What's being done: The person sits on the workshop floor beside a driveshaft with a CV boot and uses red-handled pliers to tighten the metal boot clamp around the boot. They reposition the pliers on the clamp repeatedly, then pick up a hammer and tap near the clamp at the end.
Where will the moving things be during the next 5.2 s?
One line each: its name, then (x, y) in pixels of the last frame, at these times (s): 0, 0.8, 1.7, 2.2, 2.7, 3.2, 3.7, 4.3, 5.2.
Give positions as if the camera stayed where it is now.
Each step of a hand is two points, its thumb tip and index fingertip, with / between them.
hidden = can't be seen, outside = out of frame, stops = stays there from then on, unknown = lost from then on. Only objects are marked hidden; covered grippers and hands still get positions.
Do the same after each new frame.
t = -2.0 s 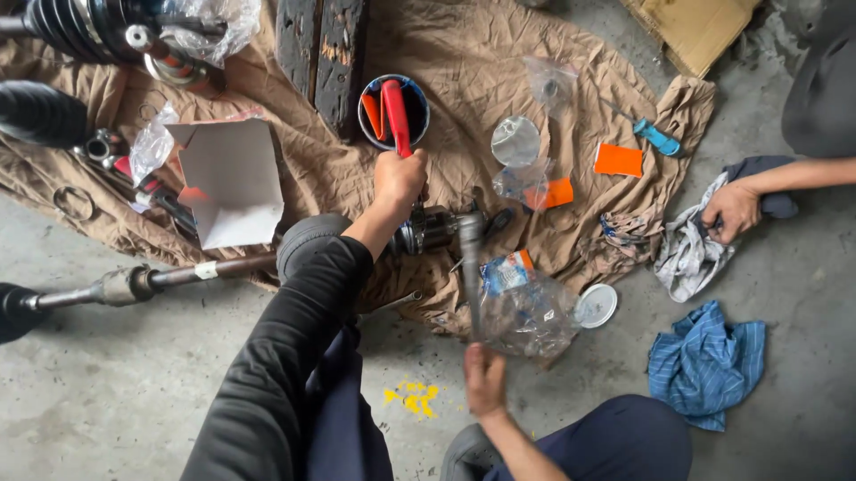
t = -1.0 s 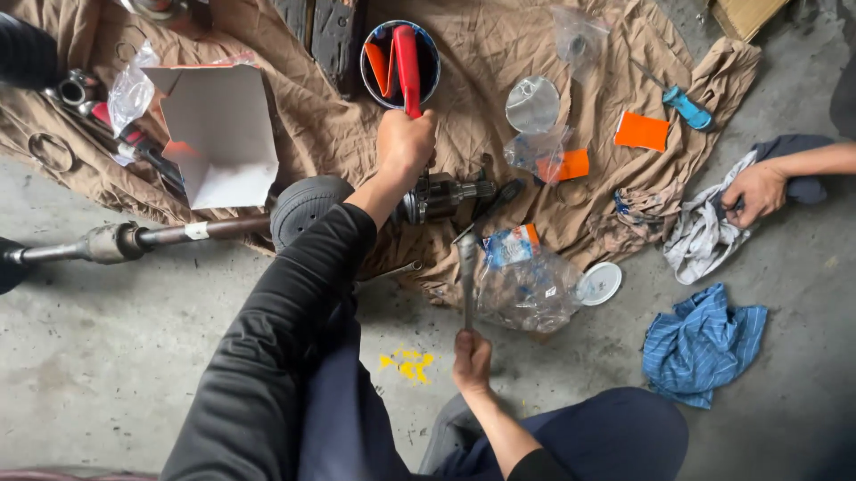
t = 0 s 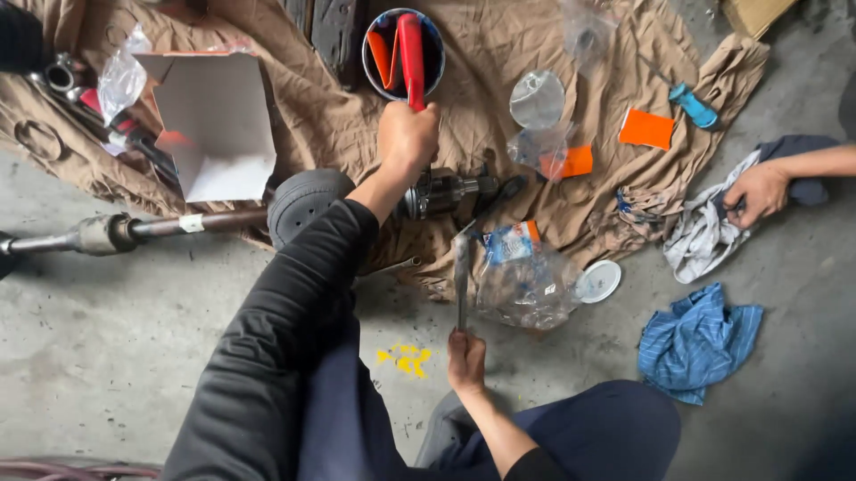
long steel breaker bar: (461, 302) (441, 303) (443, 306) (437, 297) (486, 319) (524, 292) (530, 279) stops
dark-handled pincer pliers: (490, 206) (490, 206) (490, 206) (490, 206) (490, 206) (490, 206) (505, 196) (497, 191) (492, 250)
right hand: (458, 340)/(455, 361) (447, 337)/(449, 359) (447, 331)/(448, 354) (446, 333)/(449, 357) (478, 348)/(468, 366) (507, 311)/(504, 321) (495, 206)/(512, 179) (492, 209)/(506, 182) (503, 247)/(512, 230)

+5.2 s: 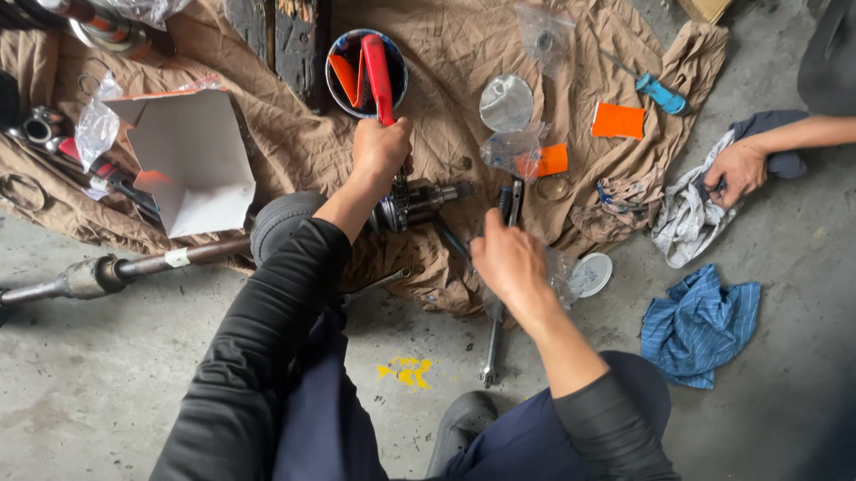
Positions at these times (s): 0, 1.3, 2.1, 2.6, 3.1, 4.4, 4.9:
dark-handled pincer pliers: (459, 246) (567, 289) (457, 269) (428, 252) (423, 246) (412, 244) (424, 248)
right hand: (484, 243)/(492, 225) (569, 261)/(542, 291) (443, 298)/(439, 273) (423, 288)/(440, 255) (412, 277)/(432, 250) (404, 269)/(425, 247) (419, 274)/(436, 253)

